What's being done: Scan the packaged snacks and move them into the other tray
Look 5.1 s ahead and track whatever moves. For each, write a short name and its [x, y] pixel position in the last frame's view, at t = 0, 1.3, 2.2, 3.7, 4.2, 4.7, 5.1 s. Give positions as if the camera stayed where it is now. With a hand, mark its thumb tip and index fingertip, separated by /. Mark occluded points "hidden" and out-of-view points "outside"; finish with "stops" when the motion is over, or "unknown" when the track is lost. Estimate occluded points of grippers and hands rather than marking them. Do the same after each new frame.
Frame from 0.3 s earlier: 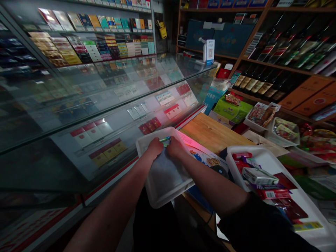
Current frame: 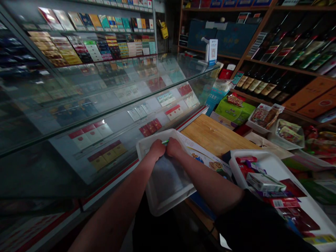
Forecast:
green candy stick: [165, 142] [164, 147] [198, 151] [220, 161] [222, 163] [220, 162] [235, 164]
left hand: [163, 147]/[164, 146] [158, 148]/[162, 147] [187, 155]/[184, 147] unknown

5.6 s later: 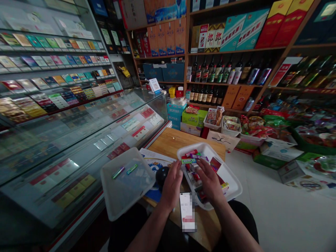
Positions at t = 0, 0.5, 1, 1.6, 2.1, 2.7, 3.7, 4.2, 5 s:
green candy stick: [189, 161] [201, 166] stops
green candy stick: [132, 169] [132, 169] [132, 169] [132, 169] [132, 169] [132, 169] [130, 165] [142, 161] [158, 163]
left hand: [180, 170]/[179, 160] [198, 176]/[197, 167] [185, 188]/[187, 170] [138, 192]/[136, 176] [128, 189]/[126, 176] [128, 182]/[128, 172] [125, 174]/[121, 166] [134, 167]/[134, 161] [148, 173]/[149, 160]
right hand: [198, 167]/[199, 158] [207, 172]/[211, 162] [201, 174]/[204, 162] [156, 179]/[156, 164] [130, 184]/[129, 171] [133, 182]/[129, 170] [133, 164]/[132, 160] [148, 156]/[145, 154] [166, 161]/[162, 158]

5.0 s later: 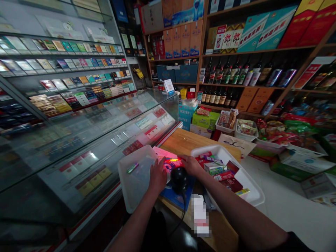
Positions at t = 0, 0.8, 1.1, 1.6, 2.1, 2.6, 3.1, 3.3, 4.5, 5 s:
green candy stick: [172, 161] [173, 160] [179, 156] [201, 156] [211, 157] [200, 159] stops
green and purple candy stick: [132, 168] [132, 168] [132, 168] [132, 168] [132, 168] [132, 168] [132, 168] [132, 168] [136, 167] [142, 163]
left hand: [163, 170]/[165, 158] [166, 170]/[168, 159] [175, 165]/[174, 155] [197, 165]/[198, 153] [209, 169]/[211, 157] [193, 173]/[194, 159] [162, 177]/[159, 164] [149, 179]/[144, 167] unknown
right hand: [182, 160]/[177, 157] [183, 160]/[179, 159] [188, 155]/[185, 153] [210, 154]/[207, 152] [220, 159]/[217, 156] [203, 164]/[202, 153] [174, 166]/[174, 155] [159, 168]/[160, 156] [137, 170]/[137, 164] [146, 162]/[143, 158]

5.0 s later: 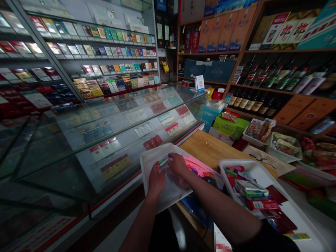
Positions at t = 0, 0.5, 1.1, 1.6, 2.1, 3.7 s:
green and purple candy stick: [164, 161] [182, 157] [201, 160] [206, 166] [219, 165] [266, 226]
right hand: [170, 161]/[167, 156] [190, 165]/[185, 156] [208, 179]/[209, 159] [212, 185]/[213, 166] [228, 189]/[231, 167] outside

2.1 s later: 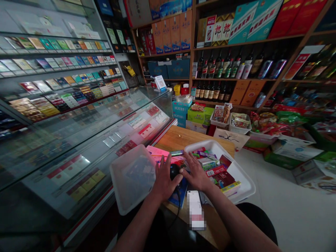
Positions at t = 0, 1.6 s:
green and purple candy stick: [177, 153] [215, 188]
left hand: [180, 174]/[170, 155] [188, 219]/[185, 206]
right hand: [180, 170]/[183, 151] [255, 214]/[252, 203]

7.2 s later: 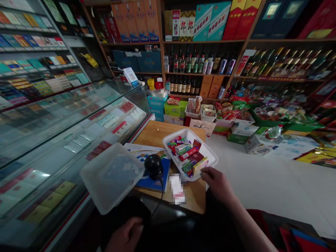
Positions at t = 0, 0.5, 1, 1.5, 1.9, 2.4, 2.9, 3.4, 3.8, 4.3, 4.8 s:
yellow snack packet: [200, 165] [199, 166] [199, 165] [199, 154] [175, 143] [146, 142] [141, 147] [140, 150] [128, 150] [114, 174] [116, 178]
right hand: [202, 175]/[198, 173] [209, 164]/[207, 158] [208, 167]/[206, 157] [210, 162]/[211, 147] [187, 154]/[188, 137] [158, 155]/[158, 135] [150, 162]/[151, 141] [150, 163]/[150, 143] [140, 163]/[140, 142] [127, 177]/[123, 156] [130, 180]/[124, 159]

